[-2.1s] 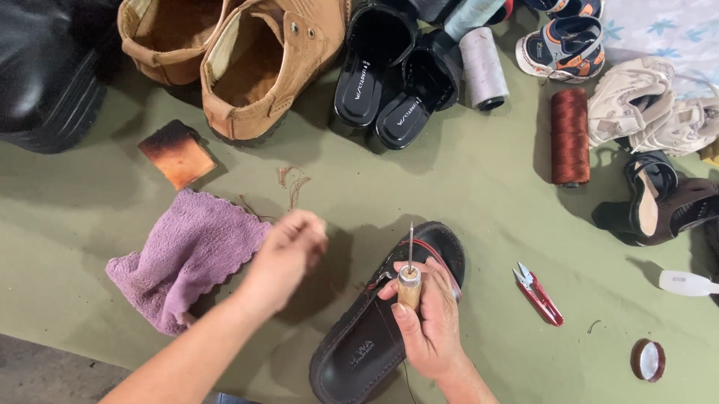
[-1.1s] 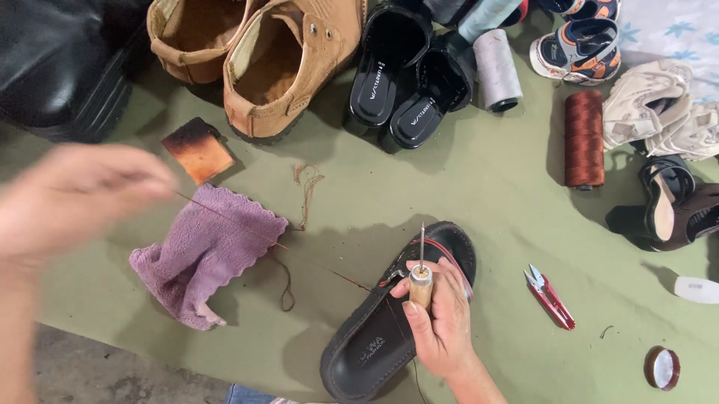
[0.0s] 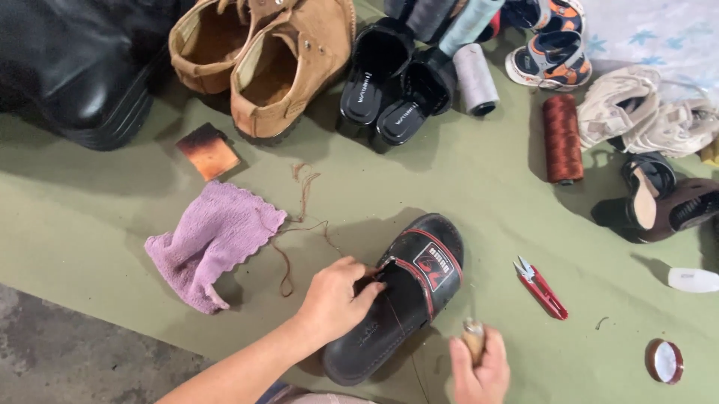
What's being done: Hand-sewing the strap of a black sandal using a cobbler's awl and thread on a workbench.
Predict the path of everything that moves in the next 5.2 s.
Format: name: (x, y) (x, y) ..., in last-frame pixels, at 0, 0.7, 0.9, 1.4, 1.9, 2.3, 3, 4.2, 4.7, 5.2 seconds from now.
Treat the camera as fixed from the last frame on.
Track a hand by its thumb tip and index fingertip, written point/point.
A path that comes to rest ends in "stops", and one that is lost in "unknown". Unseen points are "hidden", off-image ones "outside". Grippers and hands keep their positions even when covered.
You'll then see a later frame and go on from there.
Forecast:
black slide sandal with red-trimmed strap: (398, 297) (415, 277) (419, 283) (429, 270) (429, 267) (429, 267) (431, 278) (414, 282) (411, 287) (419, 303)
wooden-handled awl: (473, 337) (444, 241) (491, 288) (440, 300) (444, 295) (440, 303) (488, 378) (492, 351) (501, 361) (501, 361)
brown sewing thread: (327, 236) (327, 236) (327, 236) (488, 329) (509, 328) (499, 347) (533, 331) (458, 336) (340, 327) (318, 328)
left hand: (378, 282)/(374, 280) (384, 362)/(371, 355) (379, 299)/(389, 241) (392, 308)/(396, 241) (411, 304)/(430, 284) (415, 300)/(424, 280) (439, 329)/(436, 314) (384, 383)/(386, 386) (305, 342)/(311, 313) unknown
right hand: (454, 341)/(468, 331) (444, 263)/(440, 232) (474, 301)/(479, 300) (425, 309)/(436, 314) (438, 304)/(445, 312) (431, 325)/(446, 328) (481, 383)/(492, 392) (500, 352)/(510, 341) (473, 323)/(499, 275) (479, 341)/(512, 294)

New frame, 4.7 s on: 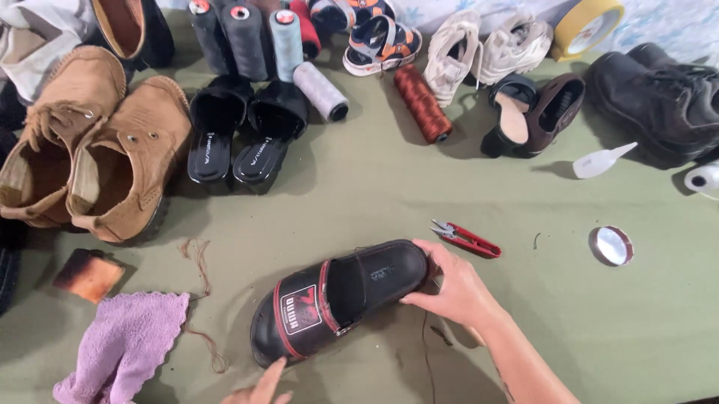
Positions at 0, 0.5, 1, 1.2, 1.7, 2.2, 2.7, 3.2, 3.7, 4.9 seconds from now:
black slide sandal with red-trimmed strap: (337, 297) (324, 312) (306, 362) (307, 378) (309, 343) (309, 333) (323, 318) (324, 304) (324, 304) (295, 279)
brown sewing thread: (294, 368) (261, 375) (207, 385) outside outside outside outside (333, 364) (362, 348) (308, 325)
right hand: (405, 301)/(412, 245) (391, 318)/(409, 259) (375, 368)/(389, 289) (388, 367)/(407, 325) (410, 318)/(415, 274) (417, 317)/(415, 280) (413, 290)/(414, 269) (350, 332)/(343, 345) (367, 349)/(367, 363) (507, 369)/(511, 362)

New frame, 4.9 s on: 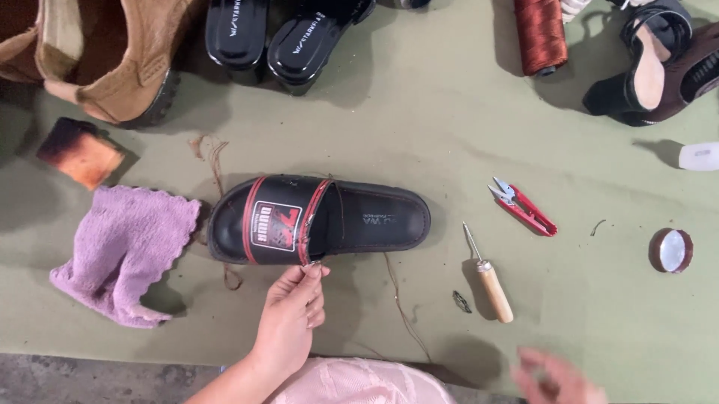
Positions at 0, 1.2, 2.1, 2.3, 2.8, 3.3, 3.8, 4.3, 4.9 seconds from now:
black slide sandal with red-trimmed strap: (319, 220) (324, 222) (318, 268) (318, 268) (332, 257) (336, 258) (338, 255) (346, 247) (339, 255)
wooden-handled awl: (491, 282) (420, 233) (415, 334) (380, 337) (373, 305) (373, 290) (377, 287) (376, 293) (382, 298)
brown sewing thread: (324, 267) (284, 222) (230, 217) (230, 217) (230, 217) (227, 213) (215, 204) (211, 175) (194, 182)
left hand: (317, 270)/(323, 280) (269, 189)/(262, 203) (227, 194)/(203, 168) (287, 245)/(276, 229) (311, 257)/(299, 255) (307, 257)/(302, 243) (305, 257)/(297, 240) (303, 254)/(297, 237) (283, 253)/(295, 254)
right hand: (513, 352)/(518, 344) (372, 256)/(407, 208) (407, 361)/(410, 318) (373, 358)/(372, 317) (368, 322)/(353, 286) (364, 305)/(351, 271) (361, 294)/(355, 269) (357, 285)/(358, 271) (356, 305)/(363, 279)

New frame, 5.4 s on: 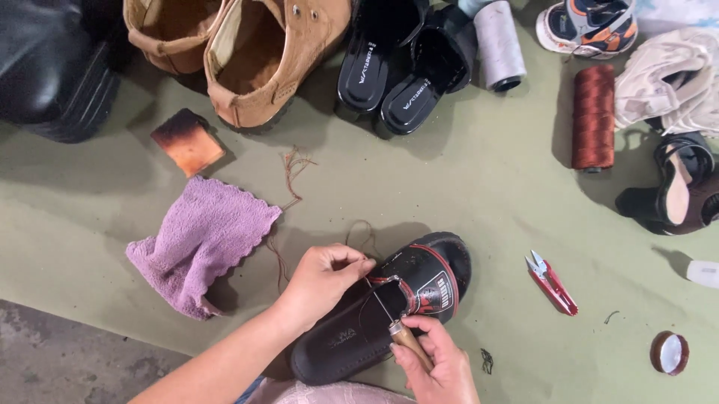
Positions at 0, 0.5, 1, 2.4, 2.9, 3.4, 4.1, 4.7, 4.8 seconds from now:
black slide sandal with red-trimmed strap: (382, 309) (382, 309) (379, 306) (379, 314) (380, 315) (383, 317) (395, 329) stops
wooden-handled awl: (403, 337) (389, 328) (386, 325) (398, 337) (399, 338) (402, 348) (417, 377) (414, 377) (411, 375)
brown sewing thread: (363, 241) (349, 236) (341, 240) (359, 231) (367, 234) (373, 239) (392, 267) (345, 262) (345, 262)
left hand: (371, 261)/(370, 276) (355, 253)/(354, 265) (355, 255)/(353, 266) (378, 247)/(374, 259) (385, 251)/(381, 262) (384, 261)/(380, 269) (385, 265)/(385, 270) (404, 344)/(407, 279) (402, 337)/(400, 298)
right hand: (396, 346)/(400, 323) (354, 357)/(372, 343) (377, 347)/(383, 352) (392, 346)/(396, 312) (395, 349)/(396, 313) (400, 355)/(393, 324) (423, 373)/(402, 347) (419, 376)/(402, 345) (415, 374)/(399, 344)

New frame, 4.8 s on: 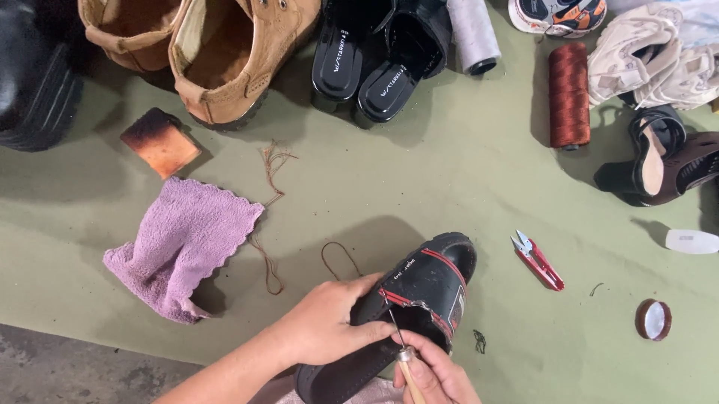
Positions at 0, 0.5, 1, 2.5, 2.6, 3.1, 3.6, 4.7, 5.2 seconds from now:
black slide sandal with red-trimmed strap: (388, 318) (385, 316) (386, 318) (385, 314) (384, 313) (381, 301) (381, 301) (381, 300) (385, 305)
wooden-handled awl: (408, 364) (406, 355) (410, 359) (407, 351) (406, 351) (399, 333) (397, 331) (399, 331) (405, 340)
brown sewing thread: (338, 257) (334, 258) (369, 275) (371, 267) (370, 262) (327, 223) (334, 229) (329, 218) (331, 222)
left hand: (395, 327)/(392, 288) (382, 324)/(334, 316) (359, 261)/(349, 272) (364, 250)/(370, 264) (360, 244)/(368, 259) (323, 236)/(320, 224) (360, 257)/(343, 282) (376, 257)/(368, 267) (371, 262)/(365, 274)
right hand: (411, 363)/(394, 335) (404, 360)/(391, 328) (408, 358)/(392, 333) (395, 359)/(395, 320) (393, 363)/(400, 314) (408, 368)/(404, 319) (388, 348)/(399, 302) (394, 343)/(396, 305) (399, 355)/(398, 312)

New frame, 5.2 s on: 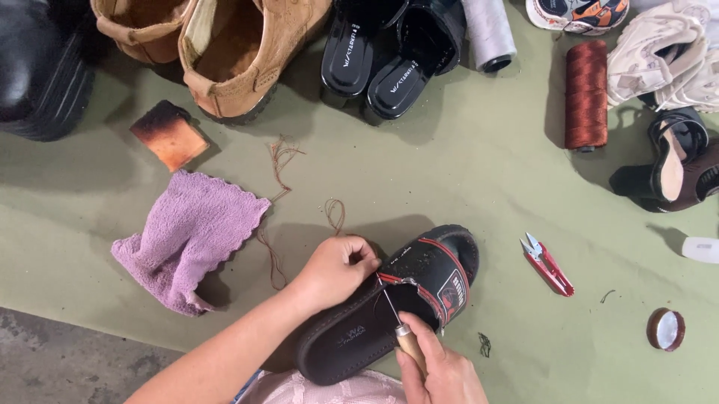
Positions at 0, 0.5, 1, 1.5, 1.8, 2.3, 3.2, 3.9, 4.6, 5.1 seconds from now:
black slide sandal with red-trimmed strap: (389, 304) (390, 314) (392, 315) (395, 321) (394, 321) (396, 321) (389, 305) stops
wooden-handled awl: (408, 340) (410, 354) (409, 354) (411, 366) (414, 372) (416, 374) (430, 392) (435, 396) (452, 391) (409, 321)
brown sewing thread: (336, 219) (344, 234) (344, 234) (344, 234) (344, 234) (344, 234) (392, 312) (392, 312) (385, 308) (377, 310)
left hand: (375, 260)/(369, 272) (366, 280)/(381, 273) (380, 317)/(381, 277) (378, 318)/(372, 285) (377, 317)/(372, 285) (378, 318)/(372, 287) (368, 303)/(366, 269) (368, 308)/(361, 278) (368, 307)/(363, 280) (365, 321)/(363, 293)
right hand: (401, 354)/(402, 312) (404, 370)/(402, 328) (404, 369)/(404, 329) (408, 380)/(405, 340) (412, 386)/(407, 352) (416, 380)/(414, 349) outside/(422, 367) outside/(428, 368) (431, 398)/(453, 365) (387, 320)/(398, 303)

